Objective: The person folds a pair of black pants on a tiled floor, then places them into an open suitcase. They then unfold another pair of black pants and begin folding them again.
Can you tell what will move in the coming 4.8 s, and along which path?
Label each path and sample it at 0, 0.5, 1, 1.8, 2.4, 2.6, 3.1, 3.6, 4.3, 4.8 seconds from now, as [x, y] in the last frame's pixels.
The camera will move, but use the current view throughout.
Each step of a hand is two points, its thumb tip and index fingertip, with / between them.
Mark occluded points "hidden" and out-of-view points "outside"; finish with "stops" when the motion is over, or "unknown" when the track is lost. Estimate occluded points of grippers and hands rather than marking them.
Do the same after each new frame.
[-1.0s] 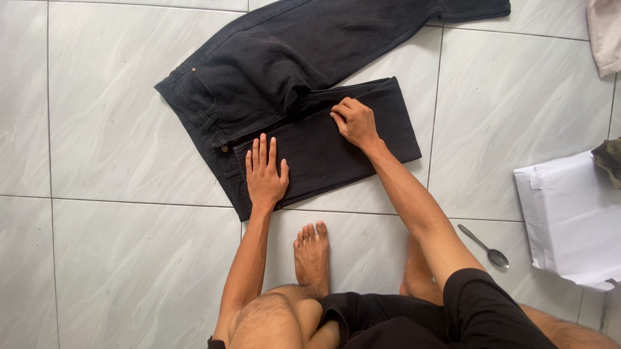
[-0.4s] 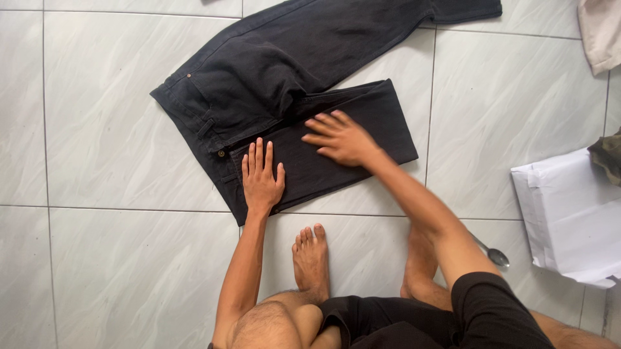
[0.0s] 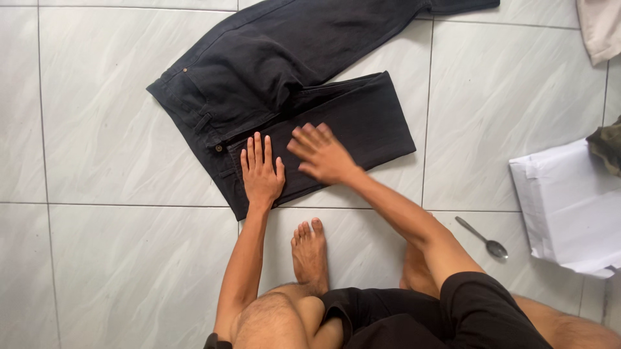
black pants: [289, 85] [289, 82] [293, 86] [284, 96] [283, 97] [283, 97] [274, 93] [270, 91] [272, 85] [276, 83]
left hand: [277, 160]/[264, 137] [278, 159]/[266, 136] [280, 160]/[267, 136] [266, 166]/[246, 147] [266, 165]/[246, 146] [249, 163]/[253, 153] [228, 159]/[227, 157] [262, 169]/[238, 149] [246, 174]/[225, 152] [245, 172]/[228, 151]
right hand: [301, 166]/[291, 141] [327, 111]/[342, 88] [396, 90]/[411, 72] [371, 115]/[384, 93] [373, 130]/[381, 119] [300, 172]/[304, 154] [256, 185]/[252, 177] [263, 143]/[256, 117] [270, 130]/[273, 101] [270, 154]/[262, 148]

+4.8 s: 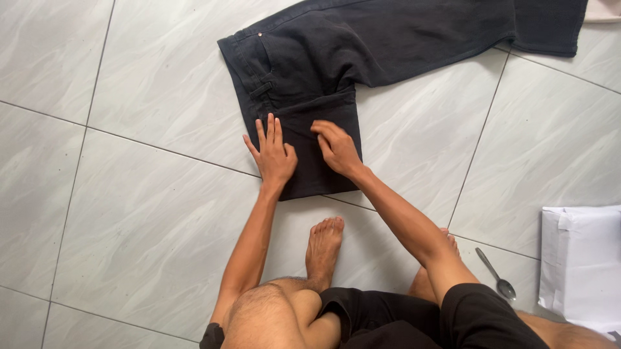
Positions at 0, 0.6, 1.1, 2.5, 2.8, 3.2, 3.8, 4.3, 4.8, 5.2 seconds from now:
black pants: [343, 70] [340, 66] [341, 69] [346, 72] [348, 71] [352, 73] [357, 84] [371, 98] [367, 101] [367, 103]
left hand: [285, 148]/[274, 123] [295, 135]/[282, 112] [295, 135]/[284, 111] [262, 171]/[293, 158] [262, 171]/[294, 164] [269, 166]/[296, 154] [272, 178]/[290, 164] [263, 142]/[268, 139] [264, 152]/[262, 142] [260, 146]/[269, 153]
right hand: [319, 136]/[312, 128] [326, 108]/[329, 84] [310, 188]/[301, 163] [368, 136]/[339, 125] [373, 146]/[343, 143] [359, 137]/[352, 132] [359, 113]/[359, 121] [339, 125]/[343, 115] [341, 119]/[343, 117] [339, 122]/[348, 122]

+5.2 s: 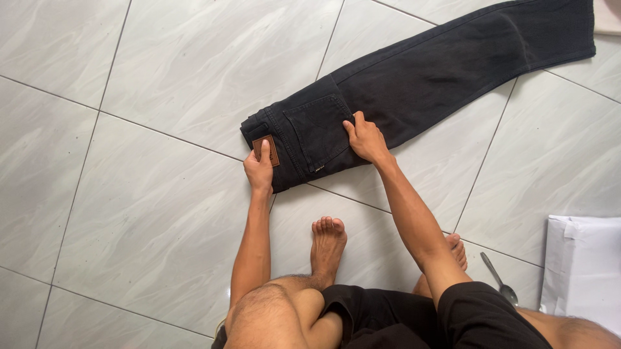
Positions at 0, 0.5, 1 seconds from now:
left hand: [265, 141]/[273, 148] [291, 126]/[268, 103] [290, 126]/[266, 102]
right hand: [345, 121]/[353, 121] [343, 120]/[352, 121] [311, 91]/[317, 62]

